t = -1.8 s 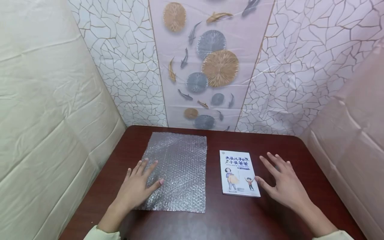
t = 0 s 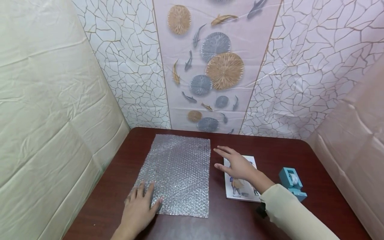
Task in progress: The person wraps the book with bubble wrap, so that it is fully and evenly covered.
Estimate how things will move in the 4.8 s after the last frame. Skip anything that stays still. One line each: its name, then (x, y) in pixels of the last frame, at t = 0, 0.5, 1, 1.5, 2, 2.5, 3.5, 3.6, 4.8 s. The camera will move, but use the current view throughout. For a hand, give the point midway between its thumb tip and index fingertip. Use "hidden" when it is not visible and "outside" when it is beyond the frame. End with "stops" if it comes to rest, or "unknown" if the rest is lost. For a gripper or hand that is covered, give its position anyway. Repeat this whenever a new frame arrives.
left hand: (162, 190) (160, 195) (160, 197) (161, 197) (161, 198) (160, 197) (158, 195) (158, 194) (154, 191)
right hand: (219, 157) (211, 152) (208, 152) (205, 152) (204, 154) (205, 155) (205, 163) (205, 164) (206, 170)

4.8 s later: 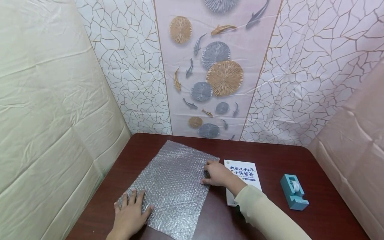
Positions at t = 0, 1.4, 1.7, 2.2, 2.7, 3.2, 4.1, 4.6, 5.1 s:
left hand: (154, 197) (151, 195) (150, 195) (150, 195) (149, 194) (149, 194) (156, 185) (169, 180) (179, 176)
right hand: (207, 177) (205, 179) (205, 181) (205, 184) (205, 185) (206, 186) (215, 178) (234, 180) (249, 186)

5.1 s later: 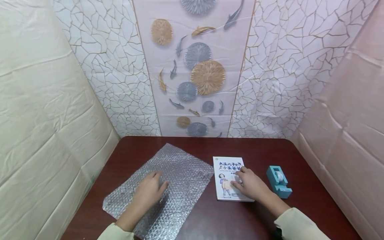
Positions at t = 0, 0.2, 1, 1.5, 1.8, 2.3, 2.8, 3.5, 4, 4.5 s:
left hand: (169, 176) (174, 175) (192, 175) (207, 178) (211, 184) (215, 187) (220, 186) (222, 188) (226, 184) (224, 185)
right hand: (237, 179) (241, 181) (247, 185) (248, 184) (248, 184) (248, 185) (247, 185) (248, 186) (248, 186) (248, 183)

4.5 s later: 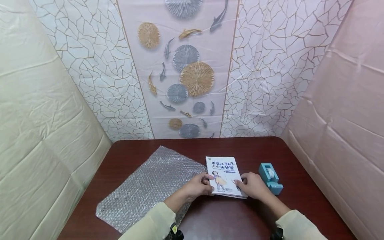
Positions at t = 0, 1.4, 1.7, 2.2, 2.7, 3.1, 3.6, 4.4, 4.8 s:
white illustrated children's book: (225, 176) (225, 176) (226, 176) (224, 176) (220, 176) (217, 175) (214, 176) (207, 178) (204, 178)
left hand: (218, 184) (214, 182) (214, 182) (211, 181) (207, 181) (204, 181) (200, 181) (194, 183) (191, 184)
right hand: (241, 181) (242, 174) (242, 174) (241, 173) (238, 173) (235, 173) (232, 173) (225, 176) (223, 176)

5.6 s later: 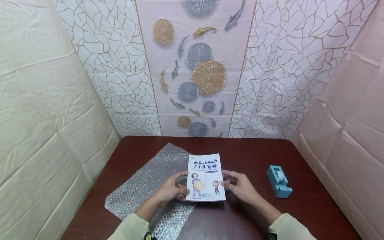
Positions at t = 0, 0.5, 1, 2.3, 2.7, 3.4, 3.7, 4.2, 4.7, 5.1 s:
white illustrated children's book: (205, 177) (202, 177) (197, 177) (183, 179) (179, 180) (174, 181) (172, 182) (170, 182) stops
left hand: (192, 182) (188, 182) (184, 182) (171, 183) (168, 184) (162, 185) (160, 185) (158, 186) stops
right hand: (224, 177) (221, 177) (217, 177) (204, 179) (200, 180) (194, 181) (192, 182) (189, 182) (188, 183) (189, 186)

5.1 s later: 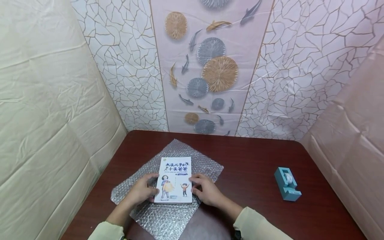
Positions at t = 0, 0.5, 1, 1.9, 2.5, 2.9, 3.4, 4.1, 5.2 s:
left hand: (162, 183) (163, 183) (162, 183) (164, 182) (168, 177) (170, 170) (171, 168) (171, 160) (169, 151)
right hand: (194, 183) (194, 185) (195, 186) (199, 188) (194, 183) (187, 182) stops

